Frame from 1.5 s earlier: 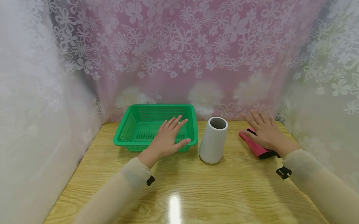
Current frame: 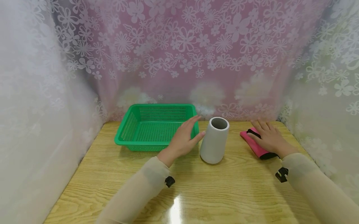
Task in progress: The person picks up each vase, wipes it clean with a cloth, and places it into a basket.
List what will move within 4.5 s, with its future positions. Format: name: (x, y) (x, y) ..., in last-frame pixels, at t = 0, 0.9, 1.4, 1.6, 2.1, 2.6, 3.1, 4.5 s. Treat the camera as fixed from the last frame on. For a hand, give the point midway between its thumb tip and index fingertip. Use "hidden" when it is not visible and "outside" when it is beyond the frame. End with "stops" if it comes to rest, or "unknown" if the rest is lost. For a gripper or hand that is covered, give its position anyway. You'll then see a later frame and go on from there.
left hand: (207, 124) (213, 121) (216, 122) (218, 122) (220, 121) (222, 121) stops
right hand: (252, 127) (251, 132) (250, 134) stops

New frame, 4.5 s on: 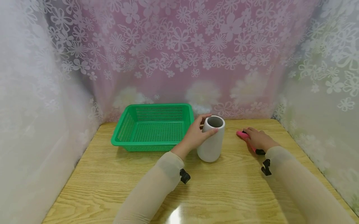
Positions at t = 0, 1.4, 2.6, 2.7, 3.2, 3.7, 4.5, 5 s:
pink cloth with black trim: (251, 142) (254, 139) (243, 132) (242, 130) (239, 127) (236, 126) (232, 127) (225, 127)
right hand: (247, 134) (249, 129) (244, 121) (243, 120) (243, 118) (240, 118) (237, 120) (230, 121)

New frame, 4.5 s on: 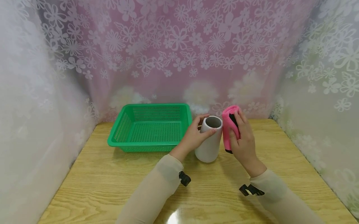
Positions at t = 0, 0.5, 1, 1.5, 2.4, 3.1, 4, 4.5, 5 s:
pink cloth with black trim: (230, 127) (223, 128) (223, 128) (223, 129) (223, 131) (224, 133) (222, 142) (221, 147) (221, 152)
right hand: (235, 120) (228, 121) (228, 120) (230, 120) (231, 120) (232, 120) (228, 127) (227, 130) (225, 133)

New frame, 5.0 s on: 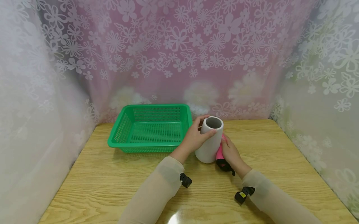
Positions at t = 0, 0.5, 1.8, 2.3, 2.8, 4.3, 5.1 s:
pink cloth with black trim: (222, 152) (223, 156) (233, 150) (237, 142) (239, 135) (224, 130) (224, 130)
right hand: (225, 134) (224, 136) (234, 133) (240, 125) (245, 116) (230, 118) (230, 118)

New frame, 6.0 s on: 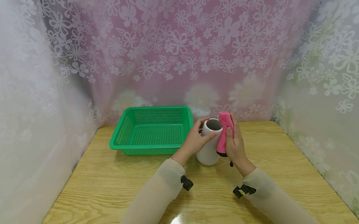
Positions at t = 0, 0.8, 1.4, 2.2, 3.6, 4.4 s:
pink cloth with black trim: (224, 134) (225, 135) (224, 143) (223, 153) (233, 152) (237, 139)
right hand: (232, 121) (232, 122) (229, 127) (228, 134) (232, 135) (242, 120)

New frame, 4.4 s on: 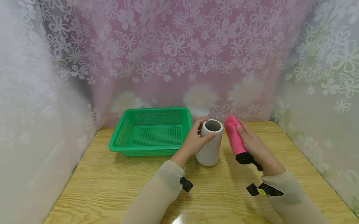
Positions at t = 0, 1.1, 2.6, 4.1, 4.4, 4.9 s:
pink cloth with black trim: (236, 139) (227, 131) (223, 135) (222, 149) (222, 150) (222, 156)
right hand: (241, 120) (232, 119) (231, 123) (227, 132) (227, 132) (226, 136)

